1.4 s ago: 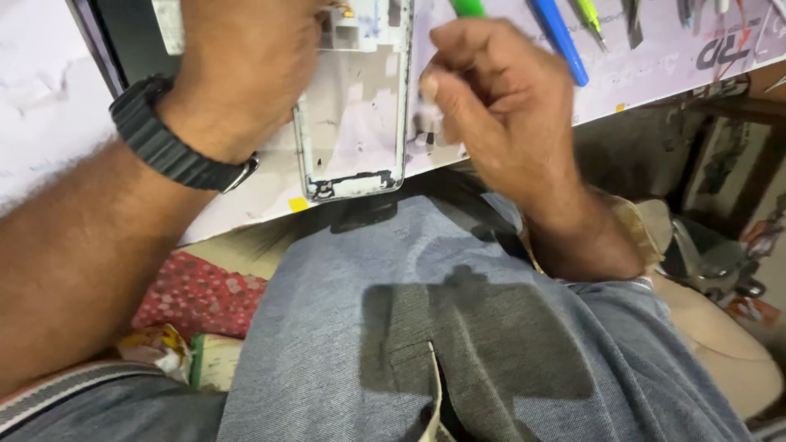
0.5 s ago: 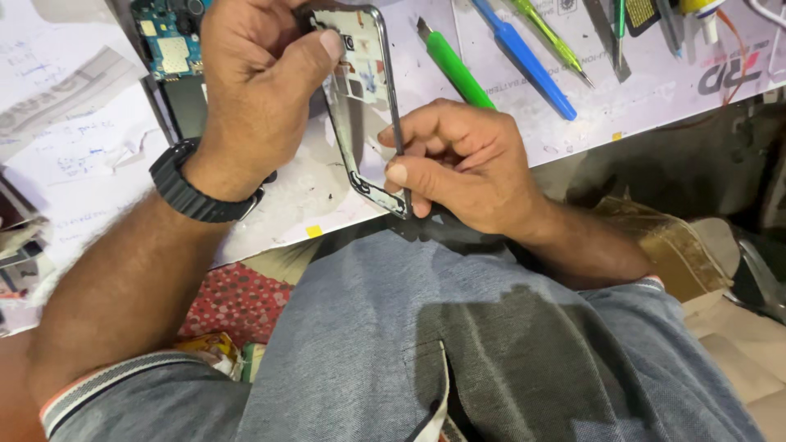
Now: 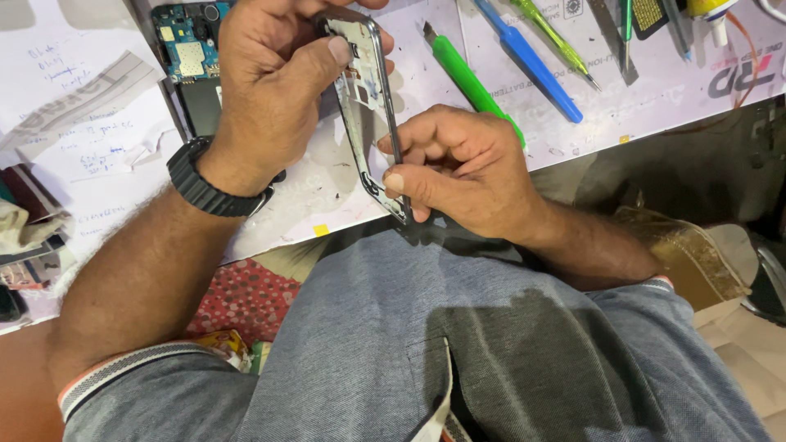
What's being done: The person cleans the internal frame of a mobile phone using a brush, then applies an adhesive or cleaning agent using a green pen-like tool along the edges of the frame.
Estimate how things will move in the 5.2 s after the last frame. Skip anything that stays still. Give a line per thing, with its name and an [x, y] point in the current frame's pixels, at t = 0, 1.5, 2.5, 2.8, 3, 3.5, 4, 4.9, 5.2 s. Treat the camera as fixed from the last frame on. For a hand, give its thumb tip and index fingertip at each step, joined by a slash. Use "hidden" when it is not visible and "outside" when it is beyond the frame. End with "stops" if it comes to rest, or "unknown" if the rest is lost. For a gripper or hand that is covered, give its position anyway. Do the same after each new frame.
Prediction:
white phone mid-frame: [368, 113] [358, 111] [370, 103] [364, 103] [364, 103] [360, 100] [358, 115] [345, 120] [342, 120]
green utility knife: [473, 86] [473, 86] [473, 86] [473, 86] [473, 86] [473, 86] [442, 77] [501, 120] [426, 105]
left hand: [341, 41]/[359, 12] [345, 72]/[348, 45] [359, 61]/[362, 69] [355, 61]/[363, 57] [356, 61]/[365, 57] [354, 58]/[360, 65] [342, 66]/[321, 77] [330, 67]/[312, 76] [325, 66]/[319, 65]
right hand: [396, 175]/[387, 153] [419, 138]/[398, 127] [437, 83]/[427, 100] [444, 85]/[422, 96] [441, 89]/[422, 98] [430, 86]/[417, 97] [457, 106]/[470, 57] [466, 108]/[457, 88] [424, 96]/[416, 72]

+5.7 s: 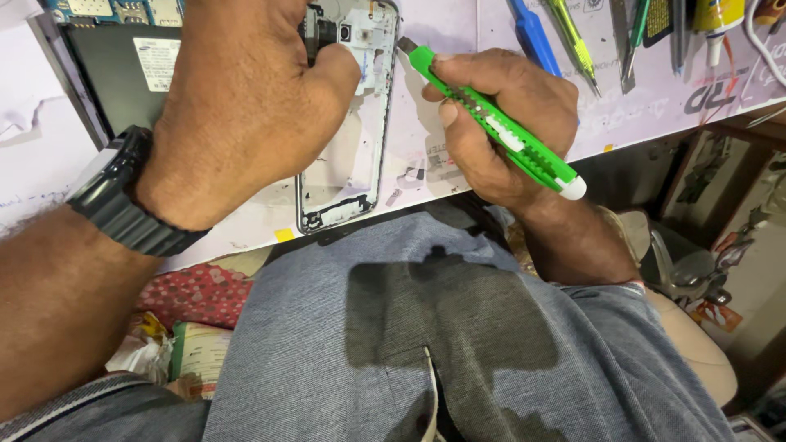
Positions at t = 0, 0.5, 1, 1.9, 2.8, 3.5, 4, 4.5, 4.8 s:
green utility knife: [494, 119] [500, 116] [519, 120] [507, 137] [510, 128] [497, 129] [522, 127] [432, 109] [414, 105]
left hand: [332, 50]/[343, 26] [333, 48]/[342, 38] [337, 53]/[336, 43] [333, 57]/[311, 75] [335, 60]/[327, 57] [339, 59]/[335, 38] [339, 59]/[336, 37] [345, 54]/[329, 50] [342, 54]/[326, 57]
right hand: [450, 97]/[448, 64] [455, 97]/[449, 66] [467, 105]/[463, 81] [448, 121]/[461, 95] [454, 104]/[472, 84] [446, 107]/[458, 88] [469, 93]/[483, 81] [385, 67]/[413, 58] [393, 72]/[394, 63]

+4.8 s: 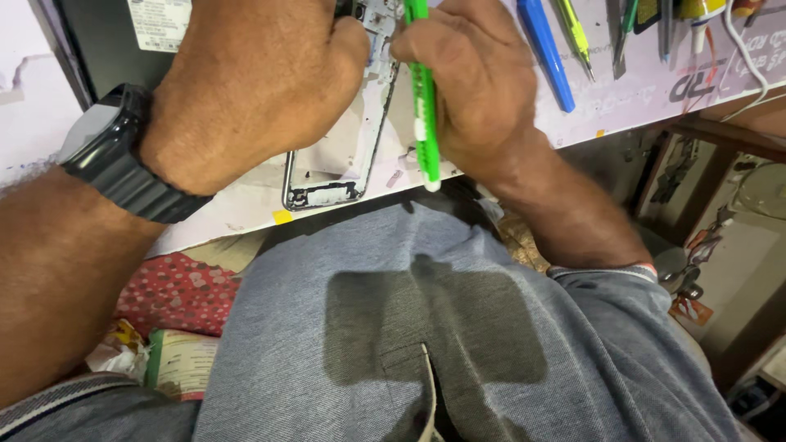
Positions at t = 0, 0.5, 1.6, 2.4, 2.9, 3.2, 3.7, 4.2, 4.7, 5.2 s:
green utility knife: [422, 83] [531, 101] [493, 122] [487, 128] [488, 132] [487, 119] [496, 119] [497, 114] [495, 113] [493, 100]
left hand: [350, 32]/[333, 35] [343, 30]/[323, 36] [348, 25]/[328, 31] [353, 31]/[326, 43] [345, 33]/[324, 51] [351, 27]/[335, 32] [352, 31]/[332, 37] [354, 27]/[343, 20] [351, 26]/[339, 13] [345, 30]/[349, 5]
right hand: [401, 50]/[405, 38] [482, 71]/[521, 36] [441, 92]/[462, 70] [440, 96]/[458, 76] [443, 98]/[459, 81] [445, 87]/[464, 67] [445, 87]/[467, 64] [446, 84]/[466, 63] [446, 79]/[467, 56] [449, 72]/[468, 49]

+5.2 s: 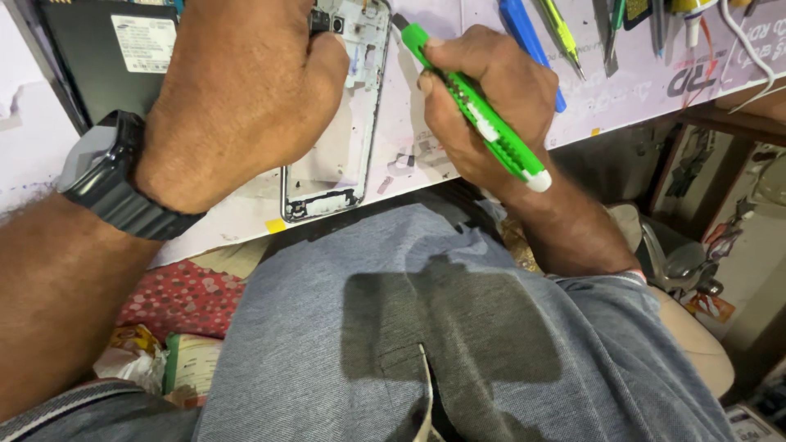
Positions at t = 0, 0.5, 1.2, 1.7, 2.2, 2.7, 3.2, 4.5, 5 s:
white phone mid-frame: [334, 104] [334, 108] [338, 107] [337, 110] [337, 110] [337, 110] [331, 124] [310, 151] [297, 157]
green utility knife: [472, 104] [470, 108] [466, 120] [467, 110] [482, 103] [490, 99] [517, 98] [516, 94] [498, 96]
left hand: [323, 45]/[326, 21] [329, 47]/[323, 27] [336, 45]/[329, 24] [324, 48]/[327, 27] [328, 48]/[330, 19] [321, 50]/[332, 10] [331, 58]/[332, 16] [334, 58]/[308, 27] [321, 59]/[306, 30]
right hand: [428, 79]/[443, 56] [425, 83]/[441, 61] [426, 89]/[439, 68] [426, 80]/[439, 59] [432, 76]/[449, 56] [439, 70]/[454, 54] [462, 76]/[468, 49] [430, 86]/[436, 63] [426, 85]/[425, 67]

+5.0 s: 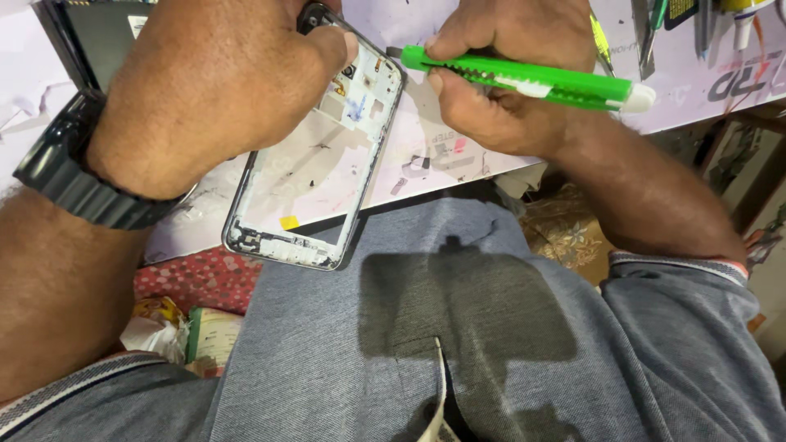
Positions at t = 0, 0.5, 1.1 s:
green utility knife: [522, 77] [521, 97] [520, 104]
right hand: [447, 67]/[445, 48] [444, 86]/[456, 63] [441, 91]/[453, 66]

